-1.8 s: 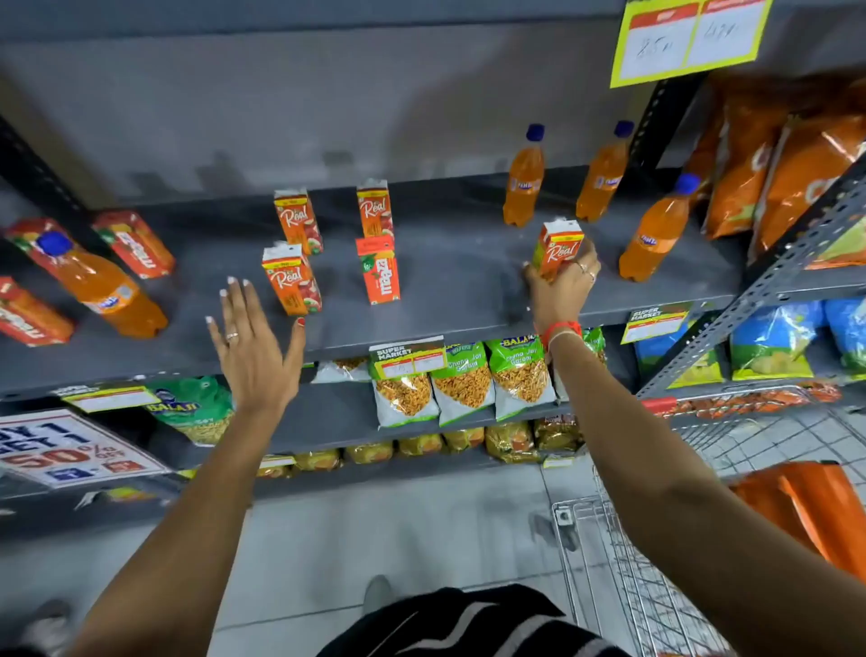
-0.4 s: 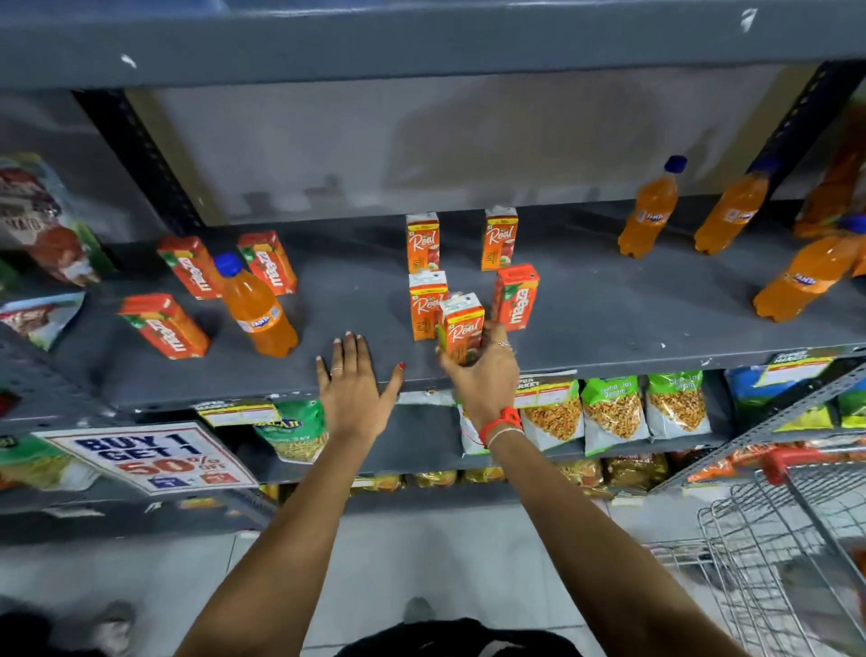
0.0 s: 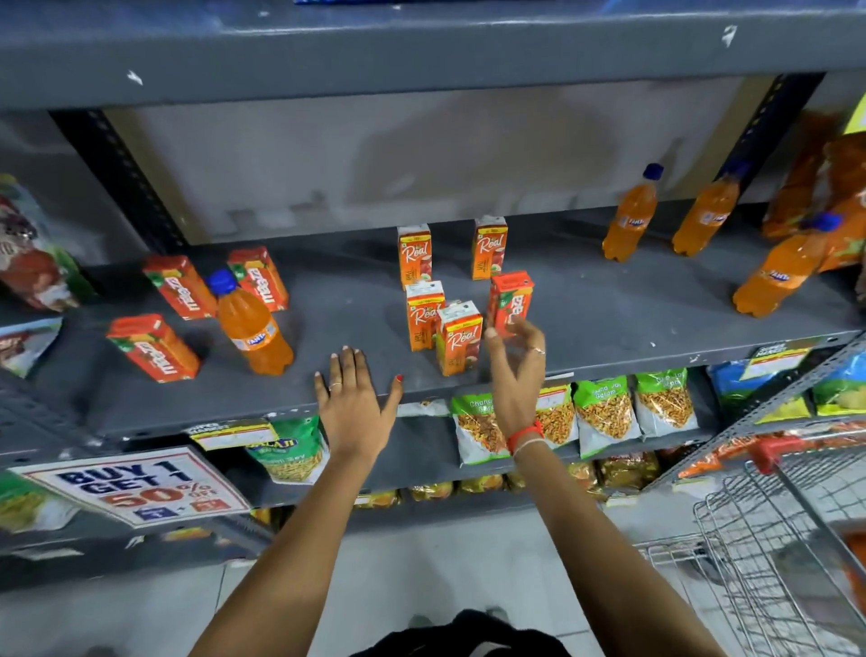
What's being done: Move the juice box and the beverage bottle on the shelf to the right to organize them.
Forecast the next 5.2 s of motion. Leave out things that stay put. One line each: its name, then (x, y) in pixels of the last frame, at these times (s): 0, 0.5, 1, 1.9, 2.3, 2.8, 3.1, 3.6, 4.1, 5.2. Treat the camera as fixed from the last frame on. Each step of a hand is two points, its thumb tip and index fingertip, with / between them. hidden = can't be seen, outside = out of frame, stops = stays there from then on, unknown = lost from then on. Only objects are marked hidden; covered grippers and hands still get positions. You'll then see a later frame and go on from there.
red Maaza juice carton: (509, 303) (513, 304) (478, 372) (328, 314) stops
orange Fanta bottle: (252, 326) (252, 326) (252, 326) (252, 326) (252, 326) (266, 332) (333, 368) (556, 353) (670, 297) (676, 269)
left hand: (395, 379)/(355, 361) (396, 377)/(355, 359) (352, 402)/(316, 379) (235, 403)/(215, 381) (232, 403)/(213, 379) (233, 402)/(213, 379) (256, 407)/(230, 385) (474, 414)/(444, 384) (590, 343)/(547, 315) (594, 350)/(554, 318)
right hand: (482, 332)/(505, 321) (493, 319)/(521, 304) (453, 388)/(489, 370) (302, 328)/(336, 316) (250, 359)/(292, 326) (233, 360)/(273, 322) (301, 400)/(339, 359) (531, 380)/(576, 351) (657, 316)/(697, 293) (668, 294)/(722, 265)

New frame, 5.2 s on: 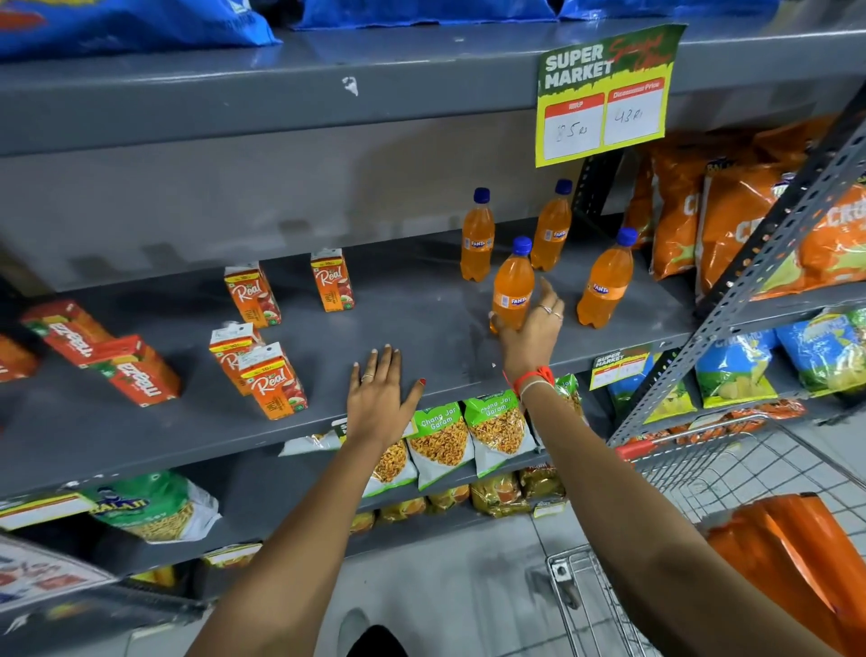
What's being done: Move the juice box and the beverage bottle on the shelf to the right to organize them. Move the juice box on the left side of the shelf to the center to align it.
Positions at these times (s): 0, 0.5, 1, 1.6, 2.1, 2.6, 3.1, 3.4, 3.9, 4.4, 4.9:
Real juice carton: (273, 382) (273, 382) (273, 382) (310, 353) (333, 333) stops
red Maaza juice carton: (137, 371) (137, 371) (137, 371) (137, 371) (137, 371) (137, 371) (137, 371) (137, 371) (81, 382) (45, 392) (39, 397)
left hand: (422, 379)/(393, 347) (395, 405)/(369, 372) (228, 436)/(204, 407) (221, 435)/(200, 413) (219, 432)/(202, 413) (222, 434)/(201, 411) (106, 463)/(81, 445) (33, 473)/(27, 447) (23, 477)/(31, 454) outside/(14, 459) outside/(13, 458)
right hand: (493, 316)/(539, 283) (423, 334)/(432, 312) (273, 397)/(292, 355) (281, 374)/(314, 350) (306, 351)/(339, 326) (303, 360)/(344, 327) (201, 420)/(209, 394) (107, 415)/(163, 358) (82, 406)/(97, 366) (47, 417)/(67, 378) (42, 421)/(65, 377)

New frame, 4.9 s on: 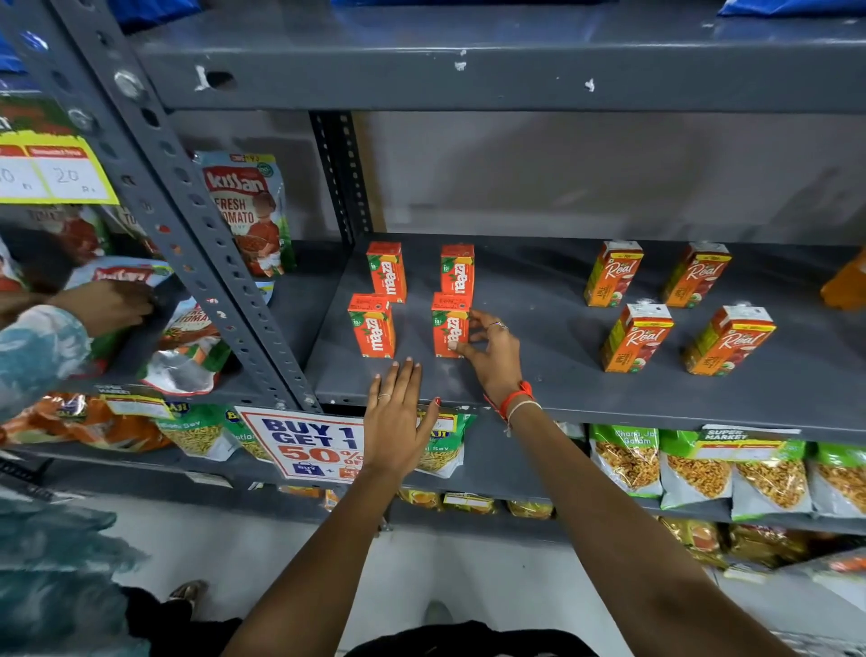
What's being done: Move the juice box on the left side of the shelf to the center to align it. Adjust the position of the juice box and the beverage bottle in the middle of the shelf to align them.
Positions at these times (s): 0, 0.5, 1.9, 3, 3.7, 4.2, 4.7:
left hand: (436, 392)/(417, 369) (430, 330)/(435, 322) (703, 342)/(731, 333) (629, 336)/(667, 336) (621, 343)/(607, 332) outside outside
right hand: (453, 346)/(467, 313) (481, 367)/(473, 332) (741, 385)/(726, 342) (642, 378)/(658, 328) (653, 385)/(670, 334) outside outside

